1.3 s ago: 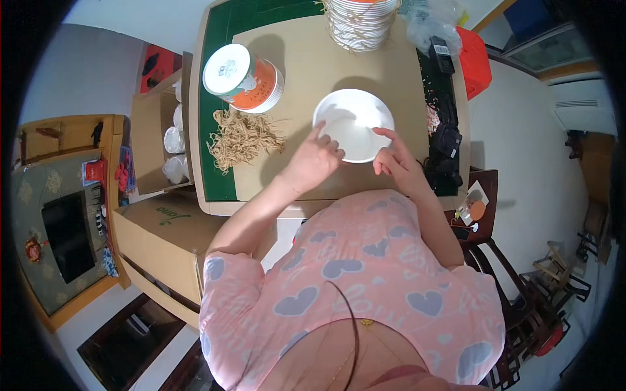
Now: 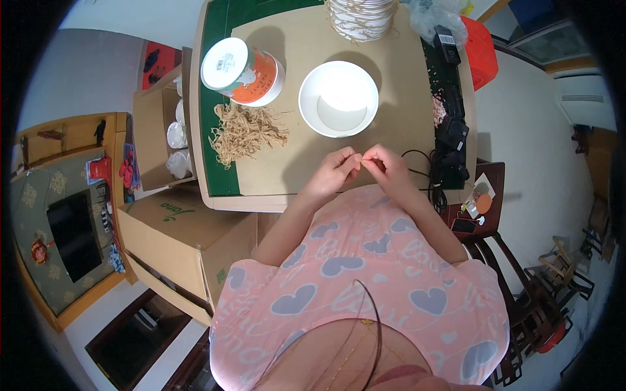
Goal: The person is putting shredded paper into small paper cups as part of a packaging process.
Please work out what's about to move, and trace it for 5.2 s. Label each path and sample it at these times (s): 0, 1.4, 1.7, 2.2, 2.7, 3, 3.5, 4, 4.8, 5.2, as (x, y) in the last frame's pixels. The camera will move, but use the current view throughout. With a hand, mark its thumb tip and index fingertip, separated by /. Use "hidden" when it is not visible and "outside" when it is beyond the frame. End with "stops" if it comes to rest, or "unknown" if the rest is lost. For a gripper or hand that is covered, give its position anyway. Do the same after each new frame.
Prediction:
orange paper cup with white interior: (338, 99) (338, 99) (338, 99) (338, 99) (332, 91) (332, 98) (331, 103) (335, 110) (330, 111) (329, 114)
piece of tan paper twine: (361, 159) (361, 156) (360, 157) (358, 158) (359, 124) (350, 119) (353, 125) (371, 128) (362, 126) (365, 125)
left hand: (358, 155)/(356, 167) (359, 155)/(360, 168) (357, 153)/(356, 166) (357, 160)/(354, 162) (336, 123)/(340, 115) (338, 126)/(344, 114) (345, 132)/(357, 116) (363, 130)/(368, 124) (360, 128)/(354, 111) (356, 122)/(356, 111)
right hand: (366, 162)/(369, 159) (367, 159)/(368, 156) (366, 160)/(368, 158) (364, 161)/(364, 159) (363, 131)/(366, 128) (355, 122)/(358, 118) (357, 127)/(363, 123) (370, 131)/(373, 127) (366, 130)/(364, 109) (373, 128)/(375, 121)

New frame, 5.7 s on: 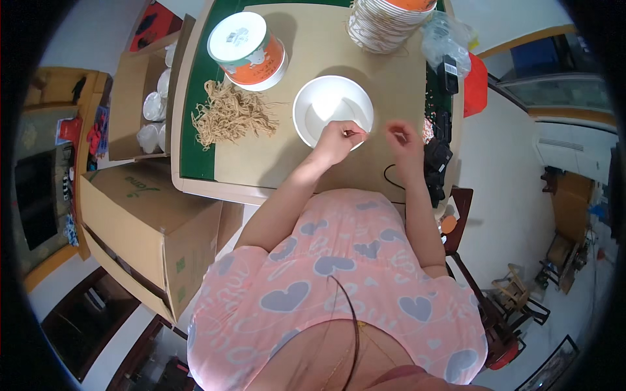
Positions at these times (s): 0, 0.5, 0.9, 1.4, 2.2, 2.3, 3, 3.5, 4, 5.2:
orange paper cup with white interior: (333, 113) (333, 113) (333, 113) (333, 113) (333, 113) (333, 113) (345, 117) (368, 118) stops
piece of tan paper twine: (366, 133) (364, 128) (370, 131) (370, 133) (358, 129) (358, 130) (352, 138) (355, 141) (351, 144) (348, 141)
left hand: (362, 137)/(363, 137) (361, 134)/(359, 128) (365, 135)/(365, 136) (366, 137)/(363, 137) (354, 116)/(355, 111) (350, 118)/(353, 121) (354, 130)/(345, 145) (349, 143)/(350, 141) (349, 148)/(351, 144) (346, 143)/(345, 139)
right hand: (386, 133)/(387, 124) (376, 135)/(377, 131) (376, 131)/(377, 127) (378, 134)/(377, 128) (362, 138)/(366, 137) (363, 136)/(367, 136) (357, 144)/(361, 142) (358, 146)/(360, 146) (357, 146)/(352, 141) (353, 142)/(349, 141)

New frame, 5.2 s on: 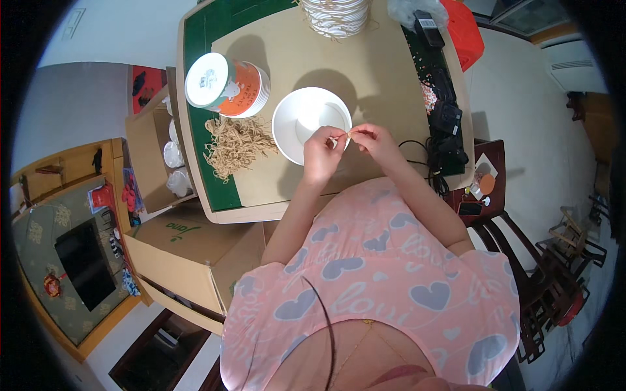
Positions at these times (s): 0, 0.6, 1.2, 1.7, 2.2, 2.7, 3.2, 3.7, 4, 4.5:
orange paper cup with white interior: (311, 126) (311, 126) (311, 126) (311, 126) (311, 126) (311, 126) (311, 126) (303, 135) stops
piece of tan paper twine: (346, 135) (339, 134) (331, 135) stops
left hand: (344, 138)/(342, 135) (333, 135)/(333, 135) (321, 135)/(320, 135) (327, 136)/(326, 131) (324, 133)/(323, 130) (325, 133)/(323, 127) (330, 139)/(330, 135) (324, 137)/(320, 121) (322, 137)/(321, 133) (323, 141)/(326, 142)
right hand: (352, 134)/(348, 134) (344, 141)/(345, 131) (341, 138)/(345, 135) (337, 139)/(341, 135) (338, 138)/(342, 135) (339, 138)/(343, 136) (339, 138)/(342, 137) (341, 134)/(343, 132) (336, 135)/(338, 131) (336, 136)/(339, 132)

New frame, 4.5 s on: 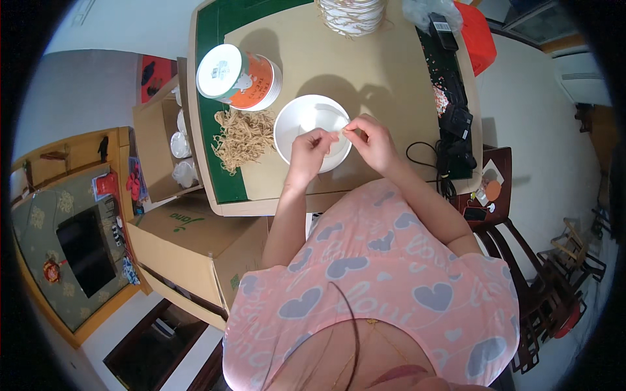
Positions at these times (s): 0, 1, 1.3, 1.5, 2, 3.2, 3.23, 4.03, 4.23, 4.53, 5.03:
orange paper cup with white interior: (313, 134) (313, 134) (313, 134) (313, 134) (310, 132) (323, 112) (322, 112) (341, 98) (339, 99) (337, 115) (329, 106)
piece of tan paper twine: (340, 131) (338, 129) (339, 131) (340, 133) (348, 135) (318, 95) (315, 96) (359, 118) (346, 127) (313, 142) (329, 133)
left hand: (334, 138)/(336, 140) (329, 123)/(331, 128) (337, 128)/(338, 130) (337, 127)/(334, 126) (348, 142)/(349, 145) (279, 120)/(283, 109) (278, 120)/(281, 107) (373, 126)/(370, 118) (347, 130)/(347, 122) (309, 149)/(312, 139) (338, 147)/(338, 128)
right hand: (346, 134)/(350, 130) (346, 134)/(349, 133) (345, 136)/(348, 135) (345, 136)/(348, 134) (354, 140)/(355, 134) (350, 84)/(344, 79) (344, 88)/(337, 82) (429, 122)/(414, 98) (434, 135)/(431, 113) (370, 157)/(361, 131) (371, 151)/(358, 121)

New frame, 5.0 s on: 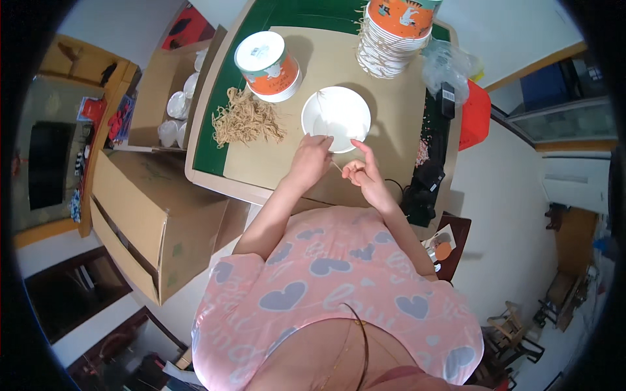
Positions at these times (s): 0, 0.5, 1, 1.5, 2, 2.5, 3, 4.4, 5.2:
orange paper cup with white interior: (335, 119) (335, 120) (334, 119) (334, 119) (326, 120) (324, 121) (321, 119) (329, 117) (331, 118)
piece of tan paper twine: (325, 142) (319, 136) (321, 135) (325, 130) (304, 108) (304, 110) (299, 108) (309, 105) (307, 106)
left hand: (326, 157)/(334, 141) (336, 173)/(344, 163) (322, 171)/(321, 173) (341, 166)/(340, 164) (334, 130)/(337, 123) (339, 134)/(341, 127) (338, 138)/(339, 132) stops
right hand: (354, 169)/(352, 141) (346, 172)/(351, 136) (331, 177)/(332, 176) (356, 175)/(356, 176) (348, 133)/(351, 131) (350, 134)/(351, 134) (346, 142)/(346, 139) (350, 147)/(351, 144) (347, 152)/(347, 147)

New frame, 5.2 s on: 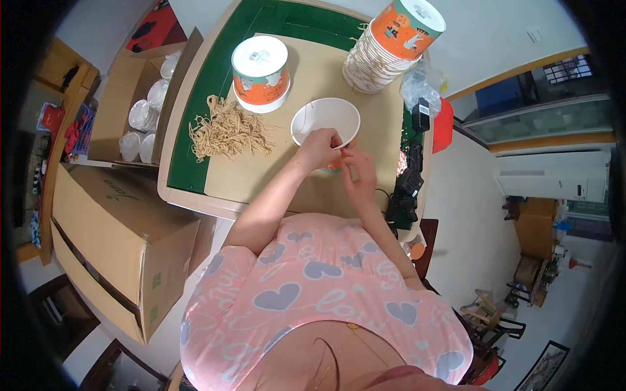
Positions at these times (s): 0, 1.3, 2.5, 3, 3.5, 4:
orange paper cup with white interior: (326, 131) (331, 132) (333, 146) (332, 151) stops
piece of tan paper twine: (305, 118) (311, 119) (344, 169) (350, 165) (358, 163) (356, 165)
left hand: (337, 153)/(337, 146) (344, 160)/(347, 154) (345, 160)/(344, 160) (351, 169)/(349, 167) stops
right hand: (345, 165)/(346, 160) (352, 160)/(355, 159) (349, 182)/(352, 175) (353, 165)/(352, 164) (366, 161)/(367, 154) (362, 163)/(365, 166)

